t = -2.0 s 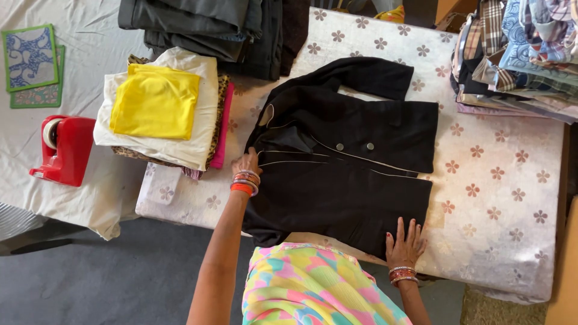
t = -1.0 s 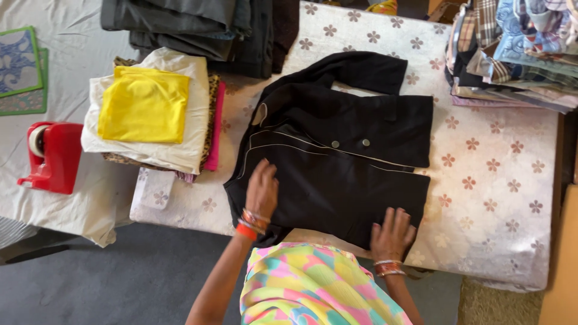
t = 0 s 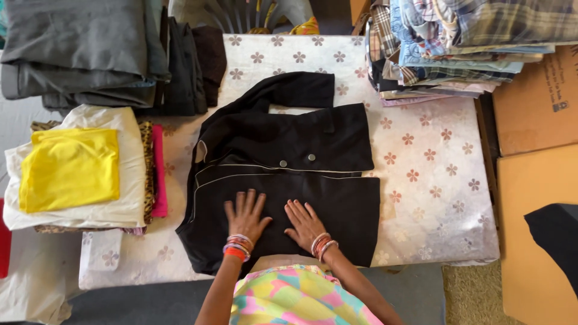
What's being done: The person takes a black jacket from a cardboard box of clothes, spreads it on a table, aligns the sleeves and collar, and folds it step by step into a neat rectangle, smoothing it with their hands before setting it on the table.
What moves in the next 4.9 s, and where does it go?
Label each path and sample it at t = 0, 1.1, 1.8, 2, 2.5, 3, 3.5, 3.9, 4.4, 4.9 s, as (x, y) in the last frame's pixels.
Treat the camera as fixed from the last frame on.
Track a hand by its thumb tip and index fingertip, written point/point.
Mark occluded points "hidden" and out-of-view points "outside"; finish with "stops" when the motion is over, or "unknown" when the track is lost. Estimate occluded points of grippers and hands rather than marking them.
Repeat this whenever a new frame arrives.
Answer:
black jacket: (282, 173) (283, 175) (279, 167) (279, 168) (287, 180) (286, 183) (285, 190) (278, 191) (279, 192) (278, 183)
left hand: (267, 215)/(255, 191) (244, 167)/(239, 152) (241, 148)/(239, 143) (224, 149)/(222, 147) (202, 184)/(208, 176) (202, 197)/(209, 189) (203, 196)/(207, 190) (255, 138)/(263, 130) (254, 127)/(254, 120) (257, 120)/(258, 115)
right hand: (289, 230)/(291, 204) (361, 156)/(358, 153) (382, 128)/(377, 121) (390, 125)/(385, 119) (386, 172)/(380, 169) (386, 195)/(377, 185) (380, 209)/(370, 204) (358, 140)/(361, 131) (345, 140)/(353, 134) (351, 123)/(356, 117)

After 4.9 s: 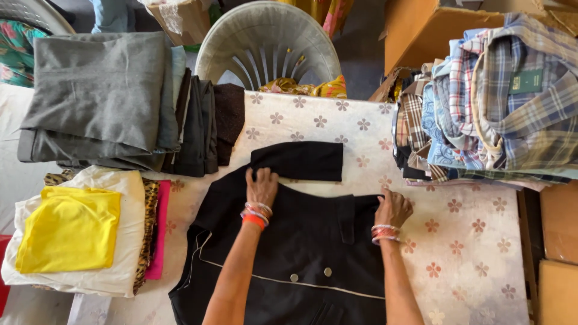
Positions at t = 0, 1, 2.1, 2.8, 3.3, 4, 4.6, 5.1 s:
black jacket: (289, 258) (296, 257) (298, 249) (302, 247) (305, 245) (289, 245) (287, 242) (291, 251)
left hand: (275, 184)/(276, 179) (283, 231)/(265, 208) (203, 217)/(205, 206) (209, 197)/(208, 191) (214, 191)/(211, 193) (218, 186)/(216, 180) (221, 181)/(213, 174) (224, 180)/(222, 176)
right hand: (377, 197)/(384, 191) (356, 213)/(373, 195) (369, 244)/(377, 228) (371, 244)/(378, 226) (299, 268)/(295, 264) (217, 254)/(216, 248) (214, 265)/(214, 261) (203, 276)/(212, 263)

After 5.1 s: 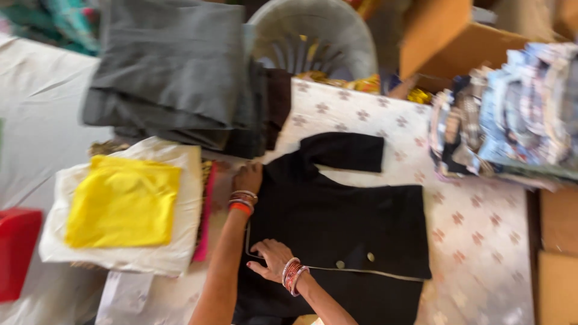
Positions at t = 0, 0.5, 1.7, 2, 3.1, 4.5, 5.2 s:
black jacket: (332, 242) (326, 243) (330, 237) (330, 244) (328, 250) (321, 246) (322, 251)
left hand: (257, 170)/(256, 166) (290, 240)/(285, 217) (248, 245)/(239, 240) (259, 233)/(223, 221) (250, 240)/(232, 235) (243, 235)/(223, 229) (240, 237)/(220, 223)
right hand: (251, 263)/(256, 251) (360, 252)/(376, 233) (405, 263)/(419, 263) (416, 262)/(421, 267) (409, 268)/(419, 261) (393, 263)/(413, 259) (405, 269)/(407, 256)

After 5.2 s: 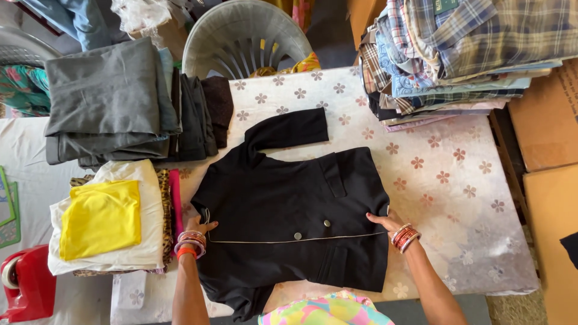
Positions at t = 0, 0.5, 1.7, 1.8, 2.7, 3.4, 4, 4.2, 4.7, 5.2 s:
black jacket: (291, 217) (301, 213) (295, 145) (297, 149) (287, 154) (292, 160) (283, 165) (292, 178) stops
left hand: (217, 222)/(200, 214) (207, 197)/(198, 192) (223, 185)/(219, 182) (224, 190)/(220, 186) (273, 96)/(260, 80) (223, 78)/(238, 80) (209, 238)/(209, 226) (228, 287)/(227, 275) (201, 308)/(199, 300) (242, 254)/(239, 257)
right hand: (367, 214)/(374, 203) (394, 200)/(396, 194) (386, 150)/(393, 140) (388, 161)/(396, 147) (345, 134)/(332, 111) (348, 138)/(335, 117) (357, 180)/(352, 179) (360, 218)/(350, 213) (366, 227)/(354, 213) (368, 226)/(355, 214)

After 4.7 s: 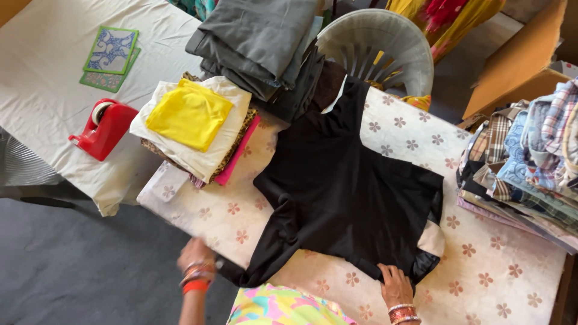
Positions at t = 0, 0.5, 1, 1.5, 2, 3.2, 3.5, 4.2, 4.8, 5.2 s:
left hand: (205, 248)/(207, 241) (261, 228)/(257, 229) (246, 231)/(246, 229) (257, 191)/(250, 188) (313, 202)/(312, 184) (316, 154)/(314, 135) (319, 159)/(320, 143) (311, 152)/(309, 135) (289, 231)/(289, 210) (253, 287)/(231, 254)
right hand: (382, 282)/(379, 263) (386, 282)/(381, 264) (384, 288)/(382, 270) (382, 278)/(385, 270) (341, 234)/(355, 216) (419, 191)/(442, 186) (423, 192)/(451, 195) (415, 187)/(433, 178) (393, 237)/(411, 223) (369, 293)/(384, 271)

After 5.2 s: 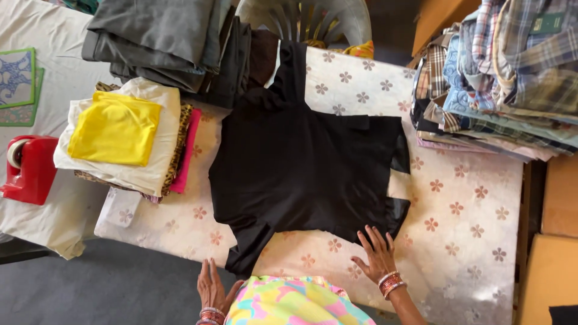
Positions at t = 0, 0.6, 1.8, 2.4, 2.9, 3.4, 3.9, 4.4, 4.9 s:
black jacket: (305, 170) (304, 173) (297, 159) (311, 152) (311, 153) (308, 155) (308, 155) (302, 152) (302, 164)
left hand: (243, 282)/(211, 257) (247, 273)/(230, 262) (232, 72)/(225, 66) (240, 168)/(229, 161) (232, 178)/(220, 171) (248, 197)/(232, 173) (241, 171)/(238, 171) (245, 174)/(239, 172) (241, 176)/(236, 177)
right hand: (353, 255)/(362, 230) (368, 248)/(365, 231) (380, 182)/(387, 171) (392, 181)/(414, 172) (389, 184)/(407, 172) (362, 182)/(372, 164) (371, 168)/(375, 160) (272, 75)/(280, 64) (337, 93)/(338, 89)

